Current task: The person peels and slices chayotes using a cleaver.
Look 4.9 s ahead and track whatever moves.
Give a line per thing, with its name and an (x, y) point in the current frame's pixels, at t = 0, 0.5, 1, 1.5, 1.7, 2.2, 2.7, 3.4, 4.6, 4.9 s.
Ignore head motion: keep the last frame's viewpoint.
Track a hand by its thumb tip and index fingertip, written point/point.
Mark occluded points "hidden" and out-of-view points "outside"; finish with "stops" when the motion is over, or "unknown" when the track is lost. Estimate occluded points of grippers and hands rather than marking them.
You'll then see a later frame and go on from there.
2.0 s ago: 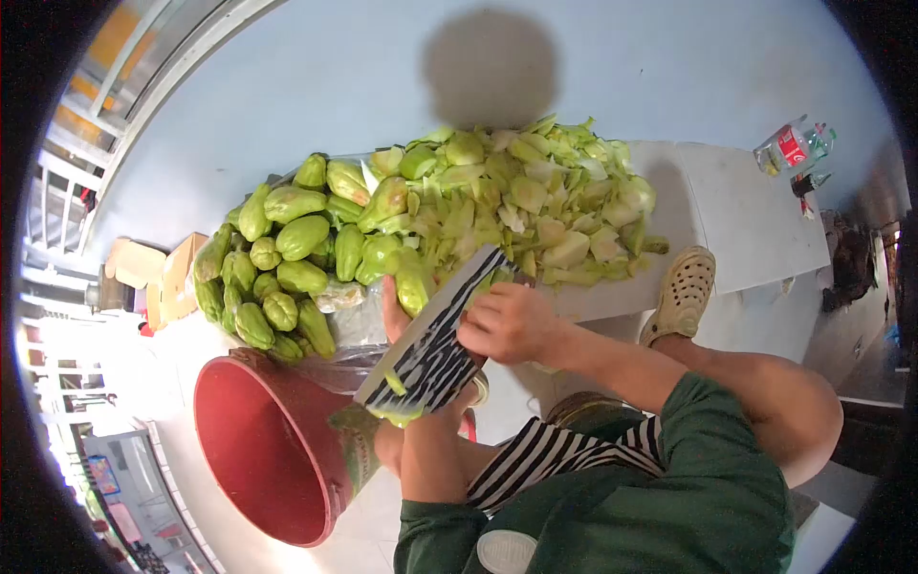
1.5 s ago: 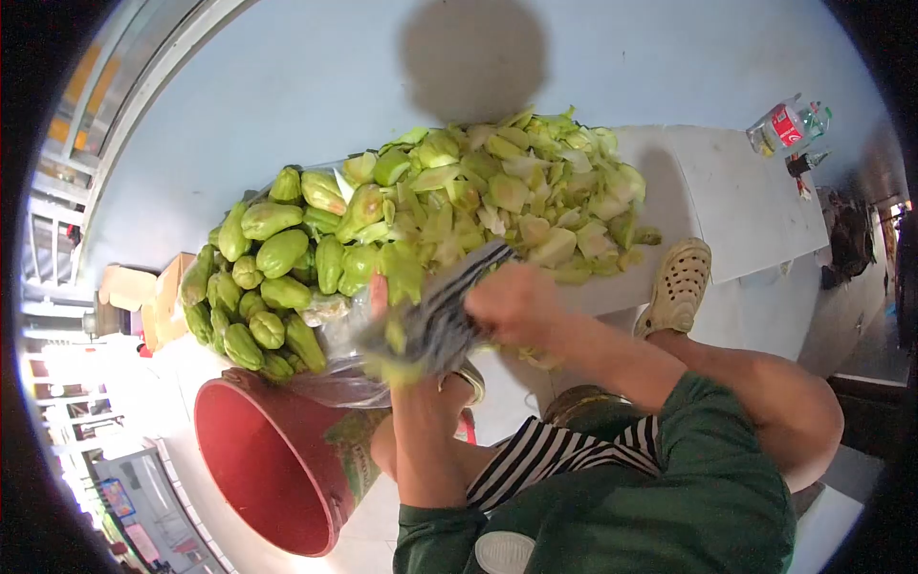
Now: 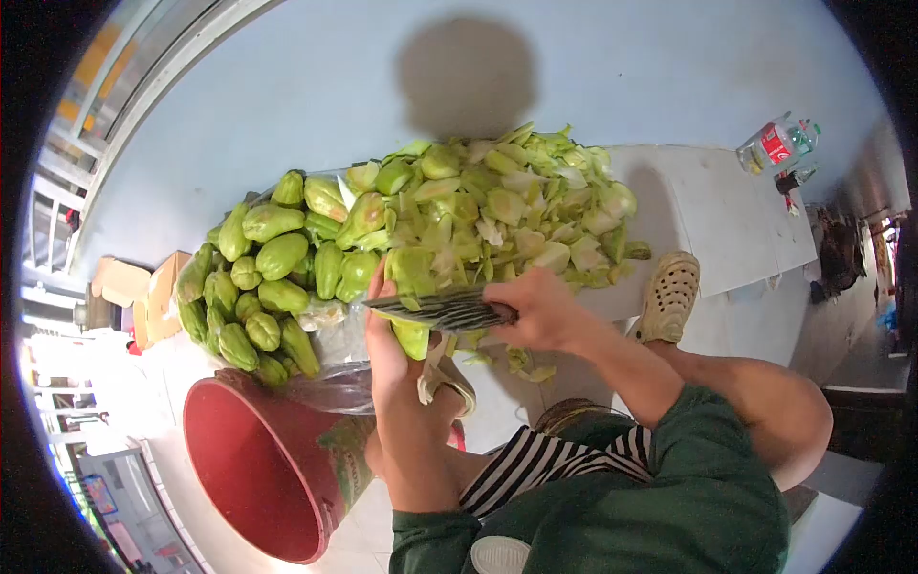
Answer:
dark steel cleaver: (445, 309) (468, 261) (456, 281) (471, 278) (472, 264) (462, 264) (457, 299) (459, 288) (482, 226) (419, 330)
green chayote: (410, 294) (420, 338) (420, 356) (415, 343) (420, 345) (421, 347) (413, 350) (411, 351) (379, 299) (384, 278)
left hand: (390, 288)/(393, 259) (395, 317)/(418, 278) (398, 337)/(414, 298) (392, 319)/(410, 282) (396, 324)/(421, 284) (402, 332)/(428, 292) (393, 320)/(405, 290) (379, 331)/(399, 292) (348, 281)/(356, 251) (349, 277)/(361, 248)
right hand: (494, 325)/(504, 312) (496, 293)/(520, 293) (488, 318)/(506, 311) (498, 317)/(528, 315) (499, 302)/(529, 300) (488, 302)/(513, 301) (496, 338)/(500, 309) (490, 321)/(514, 314) (482, 291)/(502, 296) (471, 341)/(476, 327)

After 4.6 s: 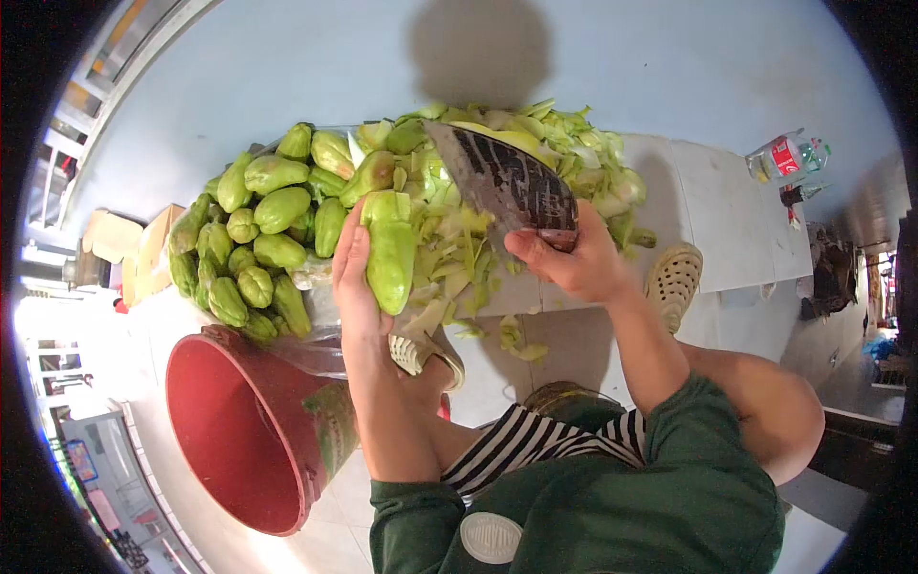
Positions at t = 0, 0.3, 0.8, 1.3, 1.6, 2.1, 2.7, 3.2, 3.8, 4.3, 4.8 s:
dark steel cleaver: (509, 184) (430, 286) (430, 277) (451, 251) (451, 249) (493, 235) (451, 241) (452, 250) (449, 264) (447, 272) (456, 239)
green chayote: (389, 253) (395, 232) (395, 229) (395, 263) (396, 262) (377, 251) (398, 268) (399, 269) (399, 232) (405, 231) (415, 263)
left hand: (359, 230)/(368, 201) (359, 227)/(373, 199) (364, 235)/(376, 204) (364, 236)/(381, 204) (367, 237)/(383, 204) (335, 234)/(379, 210) (349, 243)/(386, 219) (363, 236)/(392, 212) (364, 235)/(406, 209) (371, 238)/(410, 212) (371, 242)/(412, 215)
right hand: (504, 249)/(521, 257) (483, 303)/(492, 288) (474, 311)/(482, 287) (491, 281)/(498, 259) (488, 286)/(493, 261) (500, 248)/(519, 251) (478, 269)/(490, 258) (487, 272)/(493, 260) (492, 281)/(498, 273) (487, 300)/(495, 281) (485, 270)/(494, 254)

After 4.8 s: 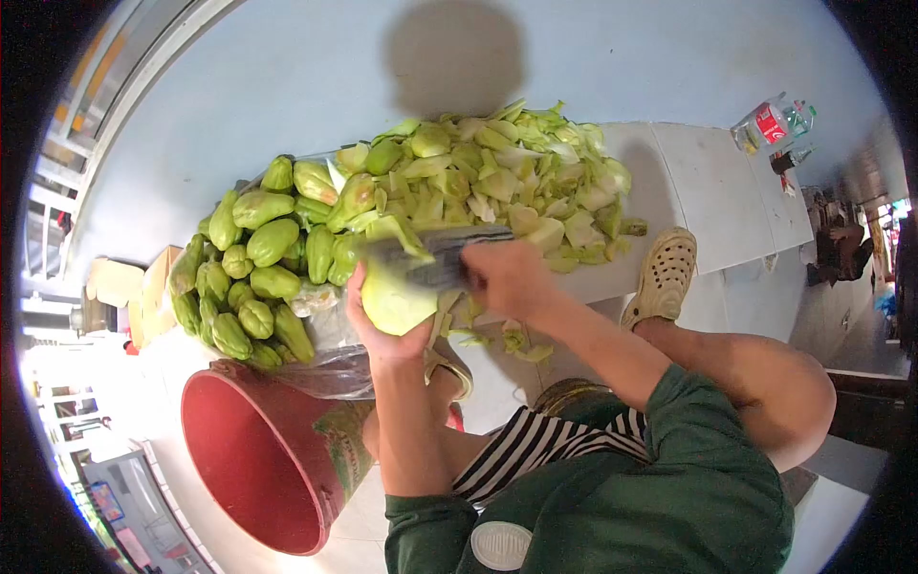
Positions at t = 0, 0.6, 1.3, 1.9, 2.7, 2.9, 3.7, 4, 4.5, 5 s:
dark steel cleaver: (435, 255) (421, 321) (437, 268) (443, 251) (411, 312) (419, 284) (439, 263) (421, 312) (418, 316) (421, 325)
green chayote: (396, 284) (376, 268) (370, 280) (397, 285) (376, 265) (370, 256) (393, 282) (388, 261) stops
left hand: (351, 269)/(387, 238) (336, 269)/(387, 237) (330, 278)/(355, 241) (351, 280)/(382, 249) (342, 261)/(375, 239) (342, 264)/(369, 240) (359, 264)/(378, 241) (360, 261)/(394, 236) (357, 261)/(393, 238) (360, 258)/(405, 242)
right hand: (467, 282)/(474, 265) (467, 324)/(466, 312) (472, 295)/(481, 275) (464, 285)/(477, 271) (455, 325)/(460, 310) (463, 304)/(472, 293) (480, 289)/(490, 276) (472, 323)/(483, 307) (472, 324)/(481, 311) (474, 327)/(486, 319)

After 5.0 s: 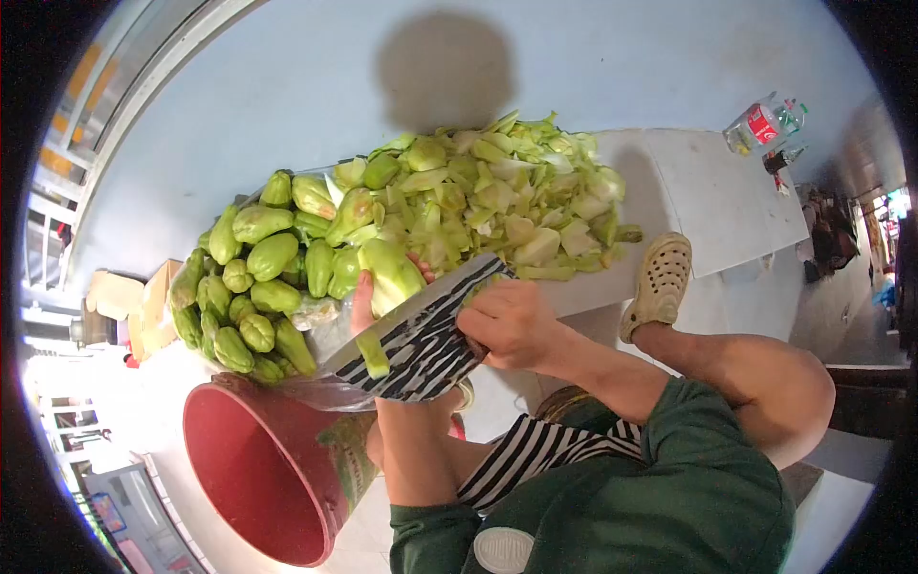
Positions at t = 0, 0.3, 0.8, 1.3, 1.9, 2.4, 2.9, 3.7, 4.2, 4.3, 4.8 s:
dark steel cleaver: (422, 336) (438, 302) (431, 299) (436, 257) (411, 339) (415, 324) (430, 290) (419, 311) (450, 241) (461, 246) (412, 355)
green chayote: (392, 278) (385, 280) (386, 276) (404, 302) (370, 285) (366, 287) (376, 291) (378, 274) (392, 309) (380, 305) (373, 305)
left hand: (361, 272)/(404, 256) (357, 282)/(382, 257) (359, 297)/(385, 262) (373, 291)/(401, 264) (336, 281)/(375, 268) (328, 290)/(367, 273) (344, 293)/(373, 262) (351, 297)/(380, 263) (353, 296)/(402, 258) (335, 302)/(382, 261) (333, 299)/(368, 271)
right hand: (474, 337)/(485, 329) (485, 325)/(497, 305) (478, 317)/(487, 303) (476, 286)/(481, 276) (456, 344)/(461, 334) (466, 331)/(475, 321) (470, 324)/(480, 305) (474, 328)/(486, 315) (478, 271)/(488, 264) (480, 276)/(490, 269) (456, 357)/(456, 347)

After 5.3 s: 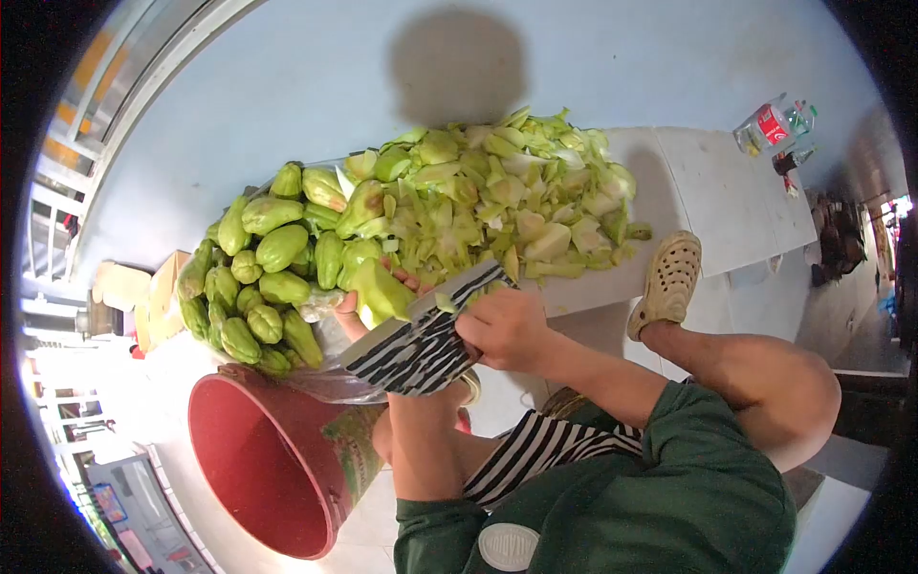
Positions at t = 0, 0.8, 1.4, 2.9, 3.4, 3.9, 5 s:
dark steel cleaver: (422, 336) (425, 305) (449, 269) (439, 313) (430, 329) (431, 336) (450, 300)
green chayote: (380, 293) (394, 273) (403, 300) (390, 288) (398, 284) (400, 287) (382, 298)
left hand: (345, 293)/(382, 262) (365, 284)/(387, 248) (357, 295)/(398, 252) (358, 279)/(406, 264) (363, 272)/(408, 261) (361, 271)/(408, 258) (349, 279)/(377, 247)
right hand: (468, 337)/(477, 327) (475, 323)/(487, 309) (485, 290)/(496, 279) (490, 320)/(496, 311) (489, 329)/(495, 318) (483, 341)/(490, 329) (499, 318)/(509, 304)

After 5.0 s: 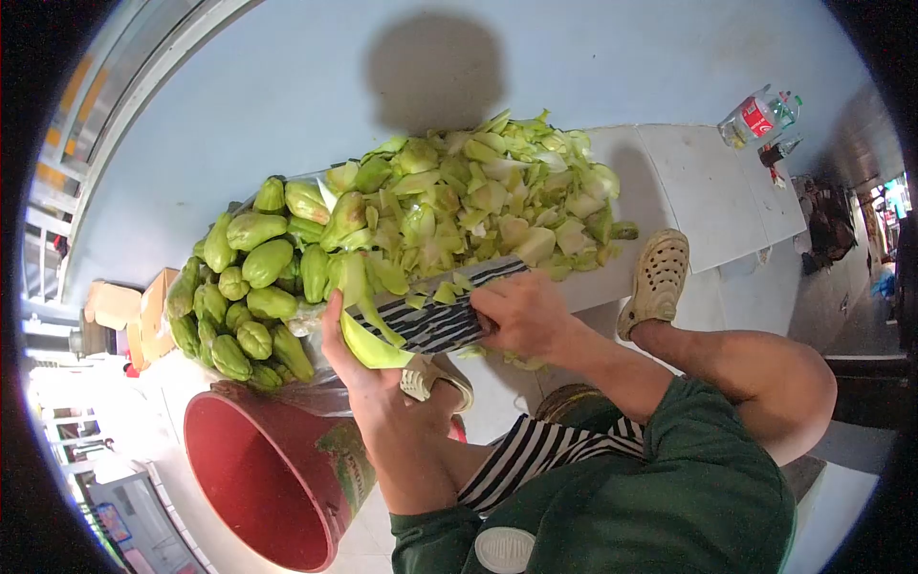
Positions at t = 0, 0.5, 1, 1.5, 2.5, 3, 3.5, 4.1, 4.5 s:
dark steel cleaver: (433, 311) (450, 234) (415, 308) (442, 231) (424, 316) (416, 323) (421, 306) (415, 334) (426, 316)
green chayote: (364, 313) (372, 299) (370, 286) (382, 298) (364, 293) (376, 288) (381, 284) (369, 292) (366, 291)
left hand: (331, 296)/(357, 262) (332, 282)/(367, 254) (334, 290)/(366, 264) (342, 286)/(378, 259) (332, 292)/(367, 271) (344, 286)/(369, 262) (352, 284)/(371, 255) (336, 285)/(374, 269) (335, 298)/(360, 275)
right hand: (483, 327)/(493, 314) (478, 266)/(488, 260) (466, 316)/(471, 305) (478, 256)/(489, 254) (475, 323)/(477, 313) (470, 326)/(477, 316) (465, 310)/(475, 299) (465, 339)/(470, 328) (477, 327)/(482, 311)

